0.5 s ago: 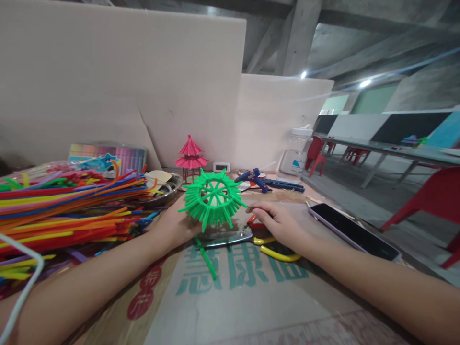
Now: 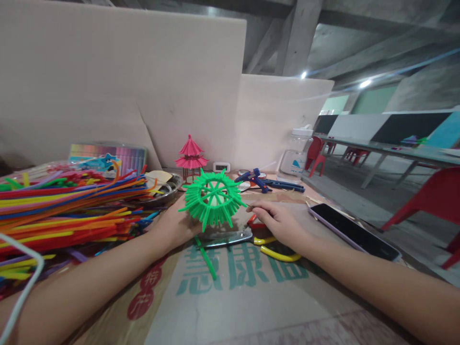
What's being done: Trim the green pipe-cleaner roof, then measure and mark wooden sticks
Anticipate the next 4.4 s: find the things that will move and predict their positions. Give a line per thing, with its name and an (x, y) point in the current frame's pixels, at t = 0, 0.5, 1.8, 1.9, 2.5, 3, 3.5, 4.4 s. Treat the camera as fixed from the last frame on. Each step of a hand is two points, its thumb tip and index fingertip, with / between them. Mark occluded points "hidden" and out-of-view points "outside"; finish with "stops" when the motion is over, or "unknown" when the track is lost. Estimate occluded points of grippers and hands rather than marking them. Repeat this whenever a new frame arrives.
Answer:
right hand: (254, 208)/(246, 214) (254, 208)/(246, 213) (251, 219)/(245, 222) (250, 219)/(244, 222) (249, 221)/(242, 222) (247, 222)/(241, 222) (247, 222)/(241, 223) (254, 212)/(246, 213)

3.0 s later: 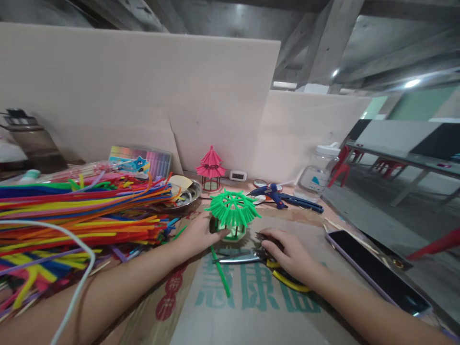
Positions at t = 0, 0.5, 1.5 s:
right hand: (263, 241)/(256, 238) (263, 242)/(257, 240) (271, 233)/(263, 231)

